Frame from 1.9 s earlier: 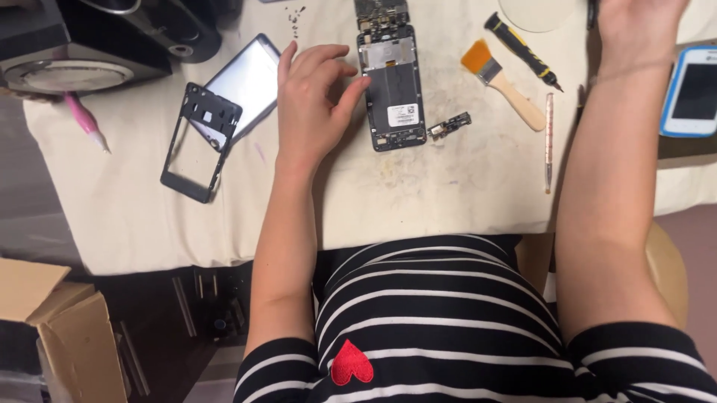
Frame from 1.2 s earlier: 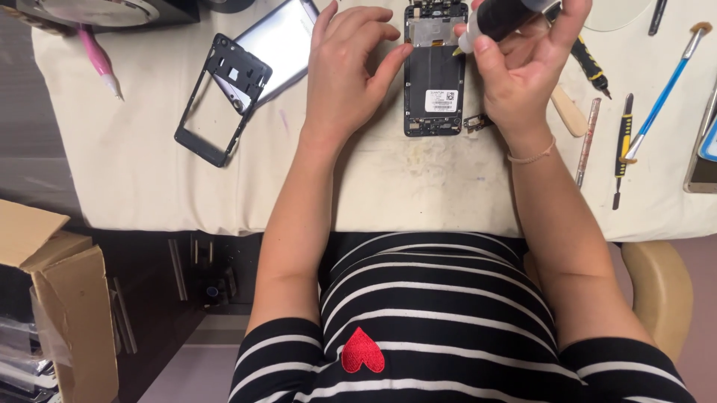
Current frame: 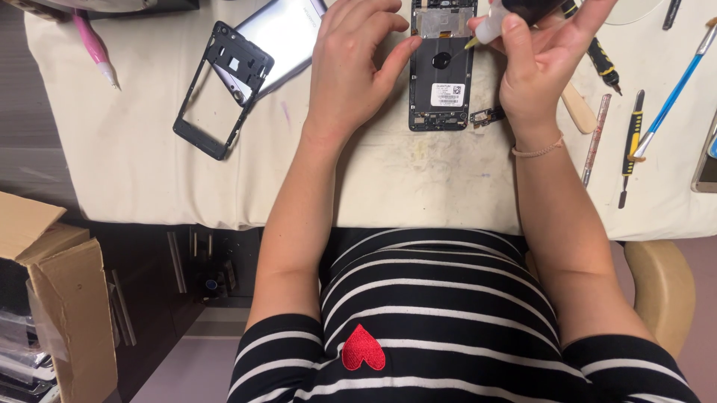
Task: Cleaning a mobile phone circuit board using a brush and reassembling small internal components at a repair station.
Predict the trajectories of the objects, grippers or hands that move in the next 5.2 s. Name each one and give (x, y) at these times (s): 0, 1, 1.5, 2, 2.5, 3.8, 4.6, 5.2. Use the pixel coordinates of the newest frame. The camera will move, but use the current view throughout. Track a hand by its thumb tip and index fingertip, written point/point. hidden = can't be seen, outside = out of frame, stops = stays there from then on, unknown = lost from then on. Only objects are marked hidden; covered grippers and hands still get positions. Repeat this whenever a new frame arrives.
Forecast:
thin blue-handled brush: (676, 88) (676, 88) (676, 88) (676, 88) (676, 88) (478, 53) (494, 86) (500, 105)
left hand: (416, 36)/(401, 34) (417, 35)/(405, 29) (417, 36)/(405, 31) (417, 37)/(411, 36) (427, 7)/(423, 11) (423, 140)/(411, 25) stops

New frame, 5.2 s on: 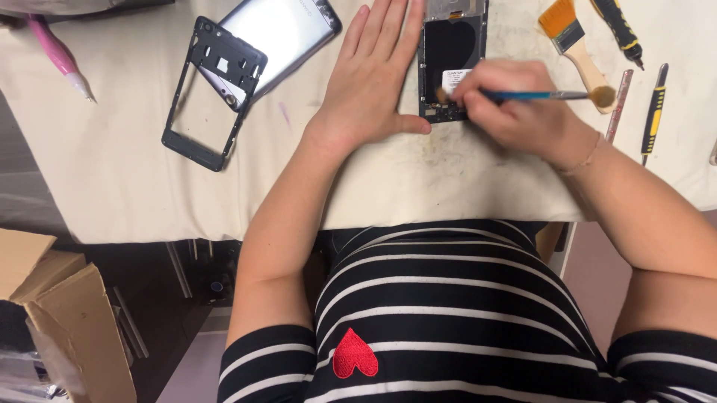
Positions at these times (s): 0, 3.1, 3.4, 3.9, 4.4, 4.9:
thin blue-handled brush: (527, 95) outside (516, 90) (510, 124) (512, 140) (505, 125)
right hand: (474, 84)/(462, 94) outside/(446, 3) (461, 83)/(451, 94) (459, 107)/(448, 111) (461, 118)/(449, 122) (449, 108)/(438, 110)

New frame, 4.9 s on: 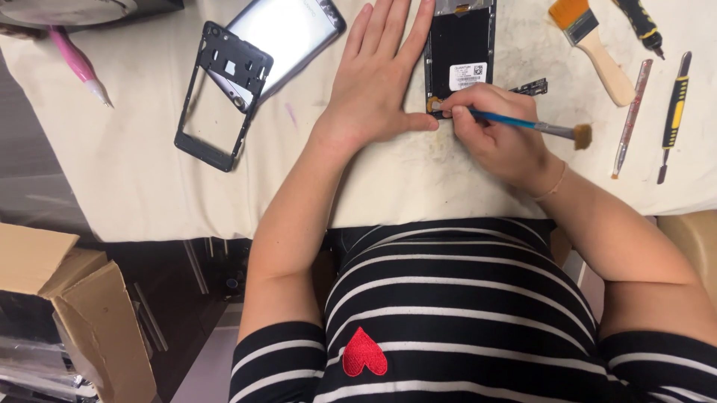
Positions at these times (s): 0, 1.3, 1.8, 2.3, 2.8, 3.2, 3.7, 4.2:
thin blue-handled brush: (512, 121) (564, 115) (568, 25) outside outside (594, 8) (603, 25) (589, 84)
right hand: (456, 104)/(445, 107) (510, 94)/(496, 101) outside/(495, 7) outside outside/(492, 23) outside/(537, 16) (540, 3)/(517, 30) (527, 56)/(508, 67)

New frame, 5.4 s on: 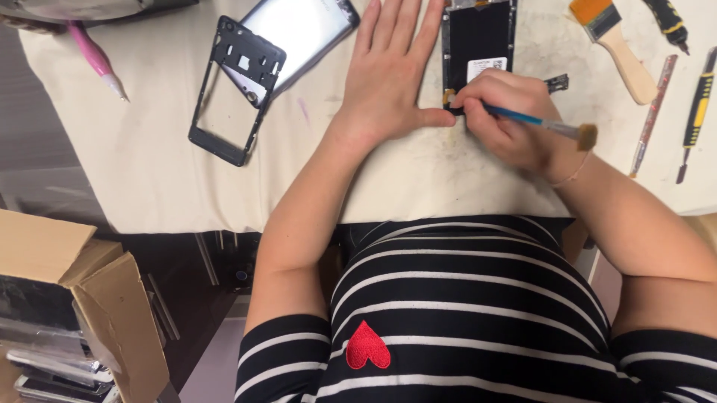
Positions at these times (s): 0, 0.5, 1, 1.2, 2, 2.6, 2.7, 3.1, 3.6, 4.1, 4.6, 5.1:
thin blue-handled brush: (519, 116) (705, 60) stops
flat wooden brush with orange bristles: (615, 45) (615, 45) (649, 34) outside outside (503, 101) (500, 78) (494, 74) (532, 18) (532, 53) (520, 104) (516, 96)
right hand: (468, 92)/(457, 102) (663, 93)/(712, 76) (646, 13)/(663, 18) outside outside (499, 100)/(493, 94) (496, 90)/(489, 74) (491, 93)/(484, 80) (537, 33)/(507, 27) (529, 58)/(505, 59) (508, 94)/(495, 101) (508, 92)/(496, 97)

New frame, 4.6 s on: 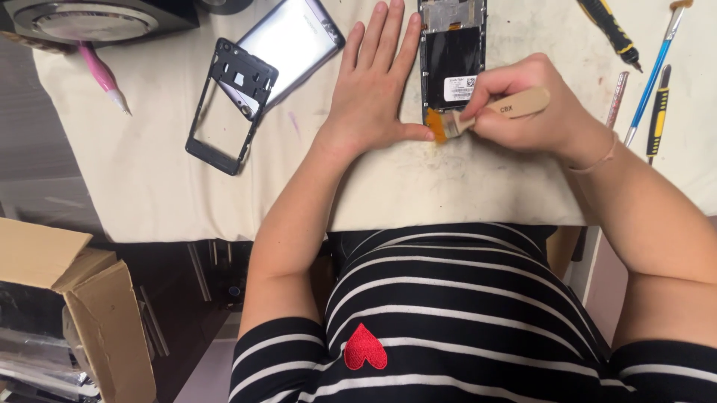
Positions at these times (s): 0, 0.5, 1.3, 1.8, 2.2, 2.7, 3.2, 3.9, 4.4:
flat wooden brush with orange bristles: (487, 114) (483, 106) (522, 106) (534, 61) (525, 43) (508, 76) (448, 60) (439, 58) (463, 70)
left hand: (437, 140)/(416, 17) (437, 139)/(417, 18) (437, 138)/(417, 18) (436, 138)/(417, 19) (436, 137)/(415, 18) (435, 137)/(414, 18) (435, 137)/(413, 19) (441, 123)/(408, 18) outside
right hand: (479, 107)/(468, 113) (479, 105)/(469, 110) (517, 100)/(505, 103) (539, 74)/(518, 76) (517, 47)/(501, 47) (491, 76)/(496, 81) (448, 78)/(437, 53) (440, 76)/(427, 55) (457, 91)/(447, 73)

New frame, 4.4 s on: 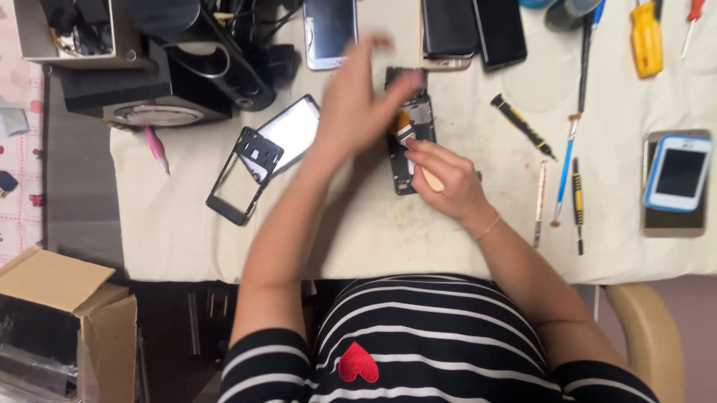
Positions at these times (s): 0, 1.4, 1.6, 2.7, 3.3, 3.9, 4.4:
flat wooden brush with orange bristles: (417, 152) (433, 145) (430, 136) (448, 141) (425, 157) (443, 150) (434, 137)
black smartphone in a pale case: hidden (135, 244) (153, 227) (141, 203) (139, 200) (140, 200) (145, 206)
left hand: (417, 75)/(387, 41) (72, 201)/(92, 191) (107, 186)/(98, 190) (168, 218)/(124, 205) (166, 203)/(102, 199) (169, 197)/(93, 194) (260, 204)/(228, 190)
right hand: (414, 166)/(405, 154) (434, 153)/(422, 154) (435, 151)/(419, 148) (454, 153)/(437, 151) (421, 184)/(414, 171) (459, 174)/(445, 182) (449, 150)/(444, 173)

